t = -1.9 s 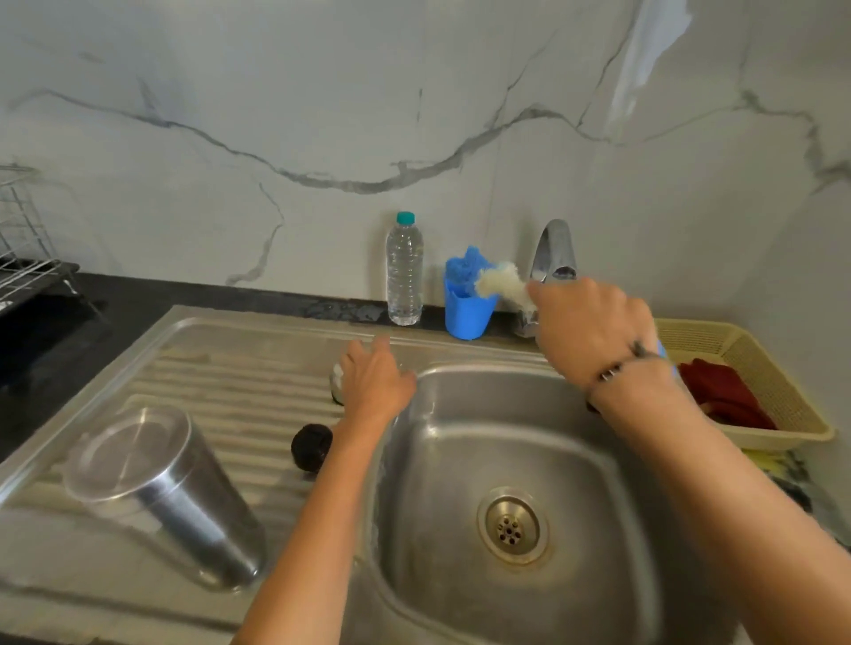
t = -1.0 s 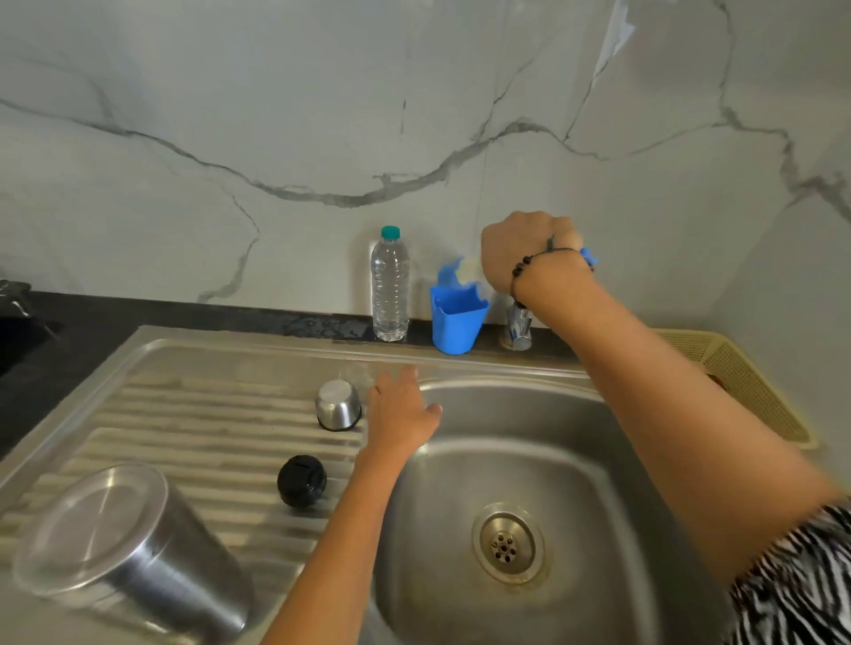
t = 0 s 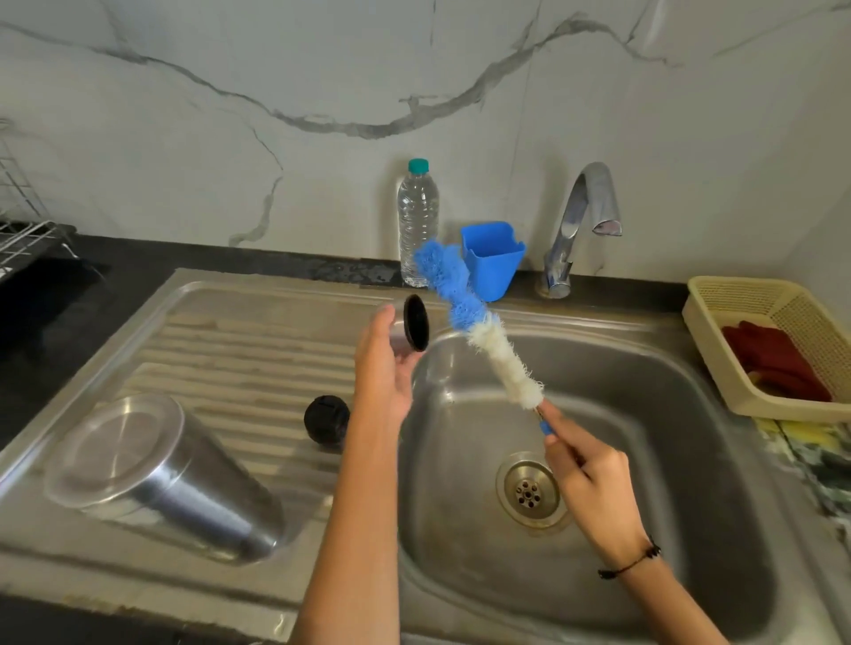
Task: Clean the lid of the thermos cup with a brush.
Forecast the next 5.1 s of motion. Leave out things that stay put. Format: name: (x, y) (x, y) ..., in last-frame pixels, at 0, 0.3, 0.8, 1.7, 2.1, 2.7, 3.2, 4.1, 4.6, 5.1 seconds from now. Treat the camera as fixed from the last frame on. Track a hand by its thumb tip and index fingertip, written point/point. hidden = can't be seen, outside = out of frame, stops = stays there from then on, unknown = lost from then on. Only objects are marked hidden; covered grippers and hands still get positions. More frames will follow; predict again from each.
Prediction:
blue and white bottle brush: (511, 368) (521, 404) (498, 435) (513, 426) (510, 452) (526, 430) (531, 426) (535, 424) (525, 457) (513, 475)
small steel thermos lid with black rim: (408, 326) (417, 353) (397, 368) (394, 344) (403, 364) (415, 368) (410, 366) (415, 391) (424, 384) (414, 385)
left hand: (397, 312)/(404, 317) (394, 337)/(416, 339) (380, 350)/(393, 358) (366, 359)/(385, 347) (396, 378)/(387, 354) (392, 350)/(410, 355) (394, 353)/(399, 363) (397, 361)/(407, 361) (411, 375)/(408, 362) (392, 354)/(404, 381)
right hand: (549, 434)/(536, 394) (574, 487)/(554, 446) (567, 475)/(525, 450) (579, 462)/(537, 452) (584, 494)/(543, 500) (594, 444)/(588, 464) (593, 456)/(590, 468) (617, 463)/(614, 464) (589, 490)/(578, 507) (572, 501)/(561, 535)

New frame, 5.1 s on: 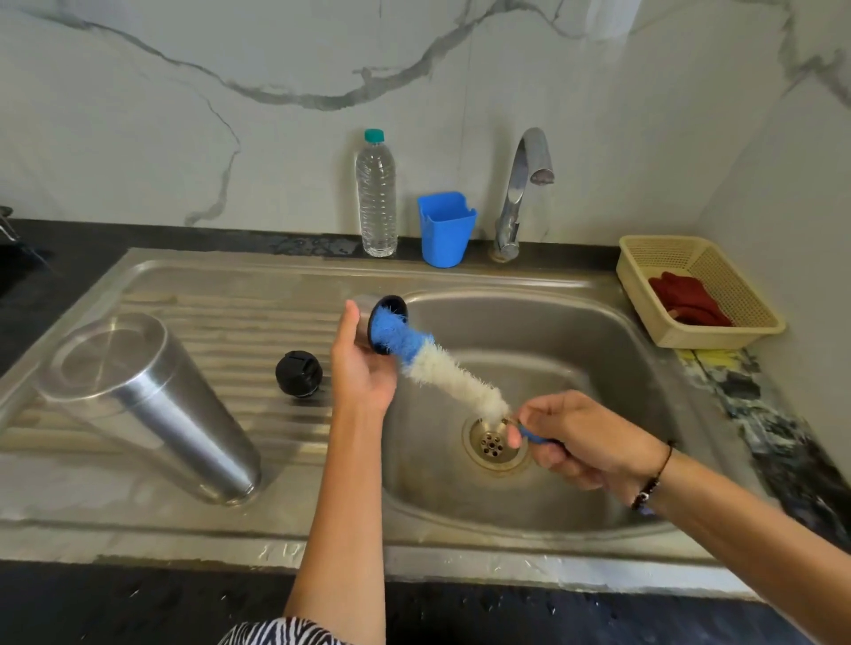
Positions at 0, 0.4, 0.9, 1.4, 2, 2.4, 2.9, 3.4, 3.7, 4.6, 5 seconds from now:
blue and white bottle brush: (472, 392) (500, 363) (501, 362) (485, 345) (482, 363) (508, 353) (534, 306) (474, 346) (485, 355) (511, 348) (497, 356)
small steel thermos lid with black rim: (380, 323) (400, 331) (408, 315) (379, 321) (384, 308) (374, 311) (364, 301) (365, 324) (372, 326) (385, 329) (375, 322)
left hand: (359, 301)/(371, 325) (383, 325)/(385, 311) (387, 306)/(395, 315) (352, 317)/(367, 323) (361, 308)/(373, 316) (348, 302)/(364, 317) (340, 302)/(357, 309) (355, 315)/(357, 309) (357, 310)/(365, 314) (363, 308)/(387, 310) (355, 316)/(372, 310)
right hand: (523, 410)/(514, 434) (554, 377)/(545, 388) (553, 373)/(546, 397) (543, 348)/(549, 353) (532, 382)/(533, 407) (563, 367)/(561, 389) (603, 350)/(580, 323) (537, 398)/(511, 371) (546, 395)/(523, 377) (576, 379)/(548, 368) (559, 395)/(532, 375)

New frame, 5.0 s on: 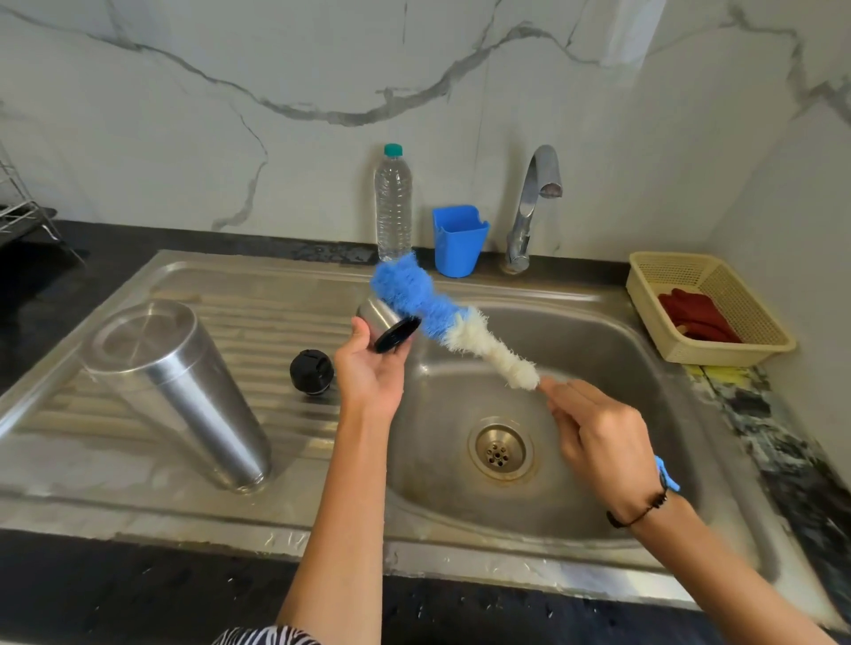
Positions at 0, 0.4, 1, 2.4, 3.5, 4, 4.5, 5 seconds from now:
blue and white bottle brush: (503, 359) (501, 364) (487, 370) (492, 369) (501, 346) (499, 350) (499, 364) (486, 348)
small steel thermos lid with black rim: (387, 323) (393, 333) (385, 336) (394, 324) (390, 300) (372, 297) (359, 302) (360, 316)
left hand: (368, 316)/(385, 311) (375, 308)/(393, 304) (362, 310)/(382, 299) (382, 319)/(402, 299) (351, 296)/(396, 293) (357, 296)/(390, 283) (334, 291)/(382, 275) (338, 292)/(362, 283)
right hand: (562, 398)/(536, 379) (560, 402)/(534, 384) (544, 411)/(521, 396) (542, 411)/(520, 397) (546, 390)/(532, 379) (549, 394)/(529, 381) (549, 402)/(528, 390) (537, 387)/(520, 378)

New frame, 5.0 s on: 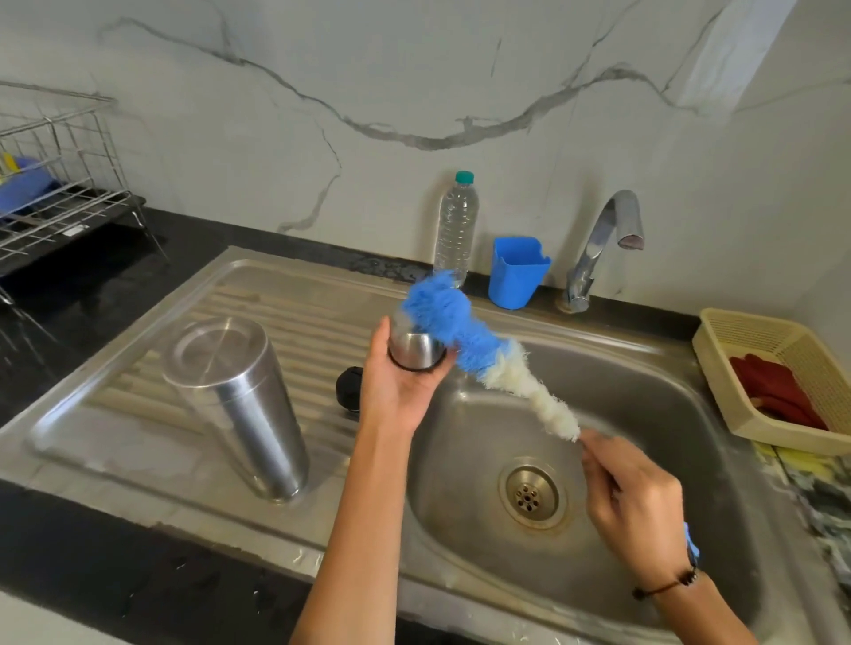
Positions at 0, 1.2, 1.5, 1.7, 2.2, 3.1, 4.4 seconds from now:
blue and white bottle brush: (540, 398) (548, 392) (552, 394) (553, 392) (536, 374) (535, 410) (555, 372)
small steel thermos lid with black rim: (414, 344) (420, 339) (424, 337) (423, 335) (426, 334) (398, 347) (437, 332)
left hand: (396, 318)/(420, 311) (406, 321)/(415, 302) (402, 318)/(418, 303) (403, 319)/(423, 307) (408, 312)/(416, 299) (378, 320)/(395, 314) (418, 312)/(439, 324)
right hand: (593, 450)/(573, 435) (606, 444)/(581, 424) (609, 444)/(584, 425) (613, 445)/(593, 421) (589, 422)/(569, 405) (592, 452)/(570, 434) (599, 424)/(583, 409)

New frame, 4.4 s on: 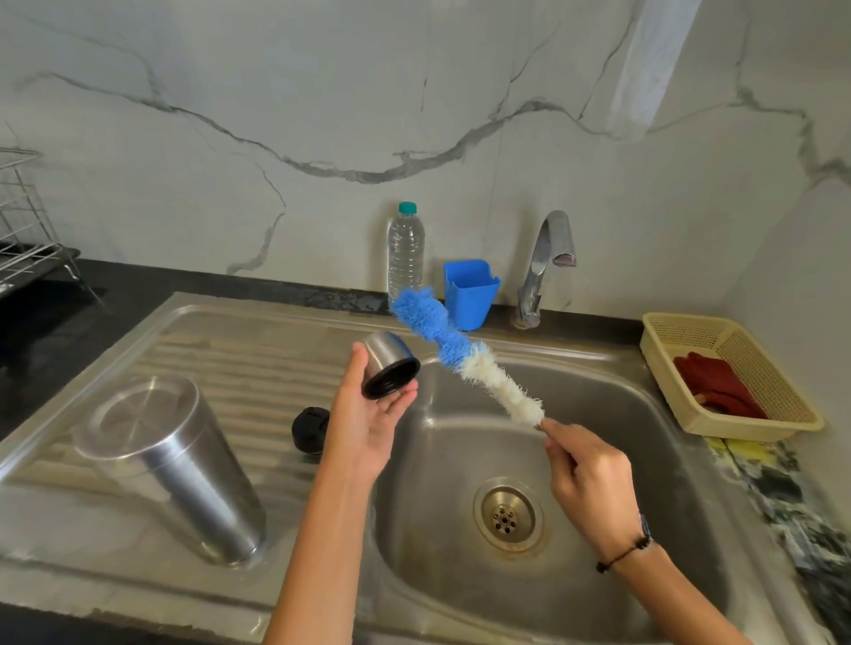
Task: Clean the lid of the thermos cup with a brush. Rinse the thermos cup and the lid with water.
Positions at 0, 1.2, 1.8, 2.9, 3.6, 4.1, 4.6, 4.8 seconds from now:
blue and white bottle brush: (508, 392) (475, 355) (499, 207) (501, 246) stops
small steel thermos lid with black rim: (387, 364) (367, 348) hidden (363, 357) stops
stainless steel thermos body: (182, 471) (182, 471) (182, 471) (182, 471) (182, 471) (177, 440) (242, 389) (380, 363)
left hand: (367, 347)/(392, 355) (382, 357)/(333, 330) (420, 290)/(399, 269) (453, 333)/(437, 303) (410, 395)/(393, 348) (242, 522)/(259, 446) (269, 394)/(267, 368) (401, 394)/(391, 331)
right hand: (556, 439)/(539, 425) (519, 391)/(505, 379) (543, 166)/(539, 186) (526, 209)/(528, 211) (459, 342)/(463, 341) (381, 426)/(394, 428) (454, 416)/(466, 428) (524, 378)/(526, 383)

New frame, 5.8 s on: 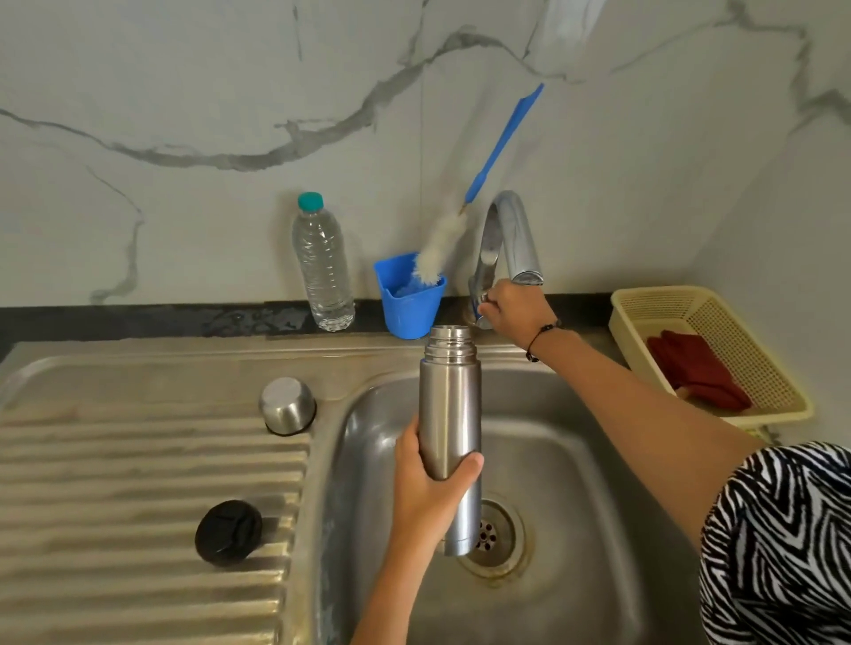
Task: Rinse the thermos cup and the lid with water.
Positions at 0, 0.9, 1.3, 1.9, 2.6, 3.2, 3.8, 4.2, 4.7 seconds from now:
stainless steel thermos body: (451, 436) (492, 427) (496, 407) (490, 412) (509, 418) (492, 425) (498, 404) (485, 411) (475, 417)
left hand: (481, 459)/(433, 410) (513, 463)/(467, 406) (508, 443)/(473, 391) (502, 448)/(470, 401) (502, 416)/(482, 387) (490, 430)/(475, 386) (508, 454)/(477, 401) (503, 444)/(458, 381) (476, 447)/(452, 415)
right hand: (483, 297)/(493, 310) (464, 388)/(474, 349) (479, 382)/(490, 345) (485, 397)/(498, 364) (564, 408)/(537, 417) (544, 384)/(530, 405) (481, 365)/(503, 347) (470, 369)/(496, 364) (451, 367)/(479, 357)

